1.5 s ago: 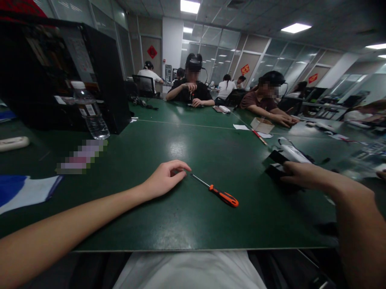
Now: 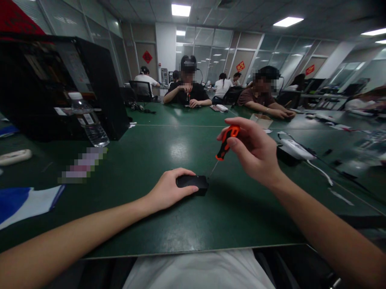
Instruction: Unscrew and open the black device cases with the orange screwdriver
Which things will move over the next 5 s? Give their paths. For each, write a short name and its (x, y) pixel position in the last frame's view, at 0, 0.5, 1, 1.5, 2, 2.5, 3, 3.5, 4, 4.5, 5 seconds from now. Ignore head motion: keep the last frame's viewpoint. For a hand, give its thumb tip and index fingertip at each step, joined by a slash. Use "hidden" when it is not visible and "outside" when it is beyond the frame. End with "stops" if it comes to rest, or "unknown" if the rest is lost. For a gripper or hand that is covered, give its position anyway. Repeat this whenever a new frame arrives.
orange and black screwdriver: (221, 153) (213, 156) (215, 153) (215, 152) (212, 150) (211, 149) (208, 157) (204, 161) (205, 165) (204, 163) (204, 161)
right hand: (228, 141)/(224, 124) (217, 150)/(214, 134) (220, 143)/(220, 129) (221, 142)/(220, 129) (206, 160)/(214, 126) (206, 159)/(216, 125) (202, 169)/(219, 133) (200, 173)/(214, 139) (200, 177)/(211, 144) (200, 175)/(211, 140) (199, 173)/(211, 139)

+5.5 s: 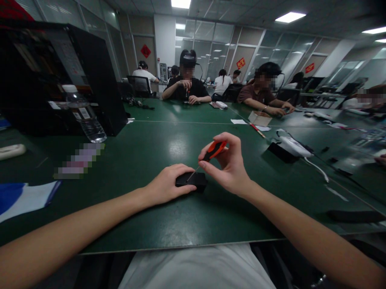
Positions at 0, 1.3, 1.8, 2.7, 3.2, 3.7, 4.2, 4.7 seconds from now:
orange and black screwdriver: (207, 157) (228, 167) (216, 169) (214, 169) (215, 168) (212, 170) (210, 167) (212, 166)
left hand: (196, 188)/(197, 175) (199, 192)/(196, 180) (199, 193)/(198, 180) (199, 194)/(198, 180) (199, 194)/(197, 181) (200, 194)/(197, 180) (202, 194)/(199, 180) (190, 192)/(191, 178)
right hand: (200, 165)/(213, 141) (227, 167)/(227, 166) (214, 170)/(217, 167) (214, 170)/(216, 166) (215, 170)/(217, 162) (212, 172)/(212, 165) (211, 171)/(213, 167) (212, 169)/(214, 163)

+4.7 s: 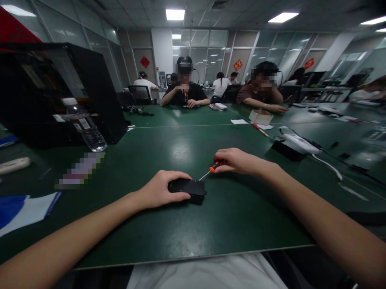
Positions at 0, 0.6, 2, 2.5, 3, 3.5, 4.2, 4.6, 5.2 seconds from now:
orange and black screwdriver: (213, 169) (211, 165) (205, 177) (202, 177) (200, 177) (209, 174) (203, 163) stops
flat black case lid: (188, 187) (188, 186) (187, 185) (188, 185) (188, 185) (188, 184) (190, 181) (189, 175) (189, 174)
left hand: (190, 198)/(191, 183) (191, 197)/(193, 182) (185, 197)/(188, 182) (185, 197)/(188, 180) (185, 195)/(188, 178) (187, 195)/(189, 180) (187, 183)/(190, 180) (183, 169)/(182, 181) (182, 167)/(181, 180)
right hand: (213, 173)/(215, 166) (218, 163)/(209, 161) (207, 183)/(205, 180) (206, 182)/(205, 182) (205, 181)/(203, 181) (211, 177)/(216, 177) (204, 191)/(196, 182) (201, 180)/(197, 179) (203, 181)/(189, 170)

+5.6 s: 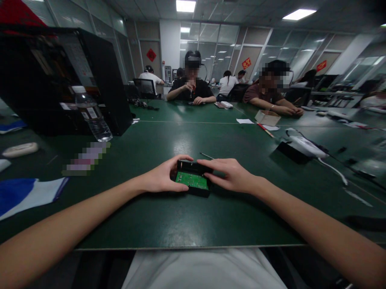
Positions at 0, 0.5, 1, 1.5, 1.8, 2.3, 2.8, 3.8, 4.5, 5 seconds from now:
flat black case lid: (194, 167) (194, 167) (194, 167) (192, 168) (192, 167) (191, 168) (191, 169) (191, 168) (179, 152) (184, 163)
left hand: (188, 191)/(194, 162) (189, 191)/(194, 164) (190, 192)/(194, 163) (189, 190)/(192, 167) (188, 190)/(192, 167) (189, 191)/(192, 169) (189, 191)/(192, 171) (190, 189)/(193, 171) (176, 147)/(179, 155) (182, 153)/(181, 155)
right hand: (207, 176)/(194, 163) (207, 175)/(195, 163) (207, 175)/(194, 163) (206, 176)/(194, 164) (206, 176)/(193, 164) (206, 176)/(193, 164) (206, 177)/(192, 165) (206, 177)/(193, 165) (196, 201)/(188, 164) (198, 198)/(185, 176)

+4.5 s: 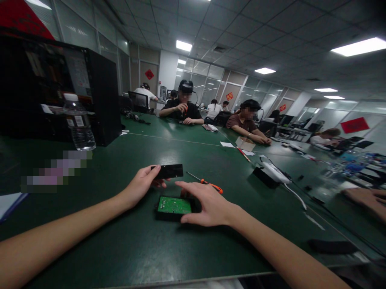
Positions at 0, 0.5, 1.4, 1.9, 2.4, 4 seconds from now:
black device case with green circuit board: (175, 207) (180, 209) (295, 211) stops
flat black case lid: (168, 171) (171, 183) (183, 193) (182, 201) (303, 203) (297, 205)
left hand: (165, 166)/(167, 174) (170, 172)/(169, 174) (176, 189)/(176, 189) (178, 205)/(186, 195) (179, 197)/(183, 194) (179, 201)/(184, 198)
right hand: (180, 226)/(174, 184) (182, 223)/(171, 197) (276, 188)/(283, 191) (187, 211)/(187, 203) (299, 194)/(302, 197) unknown

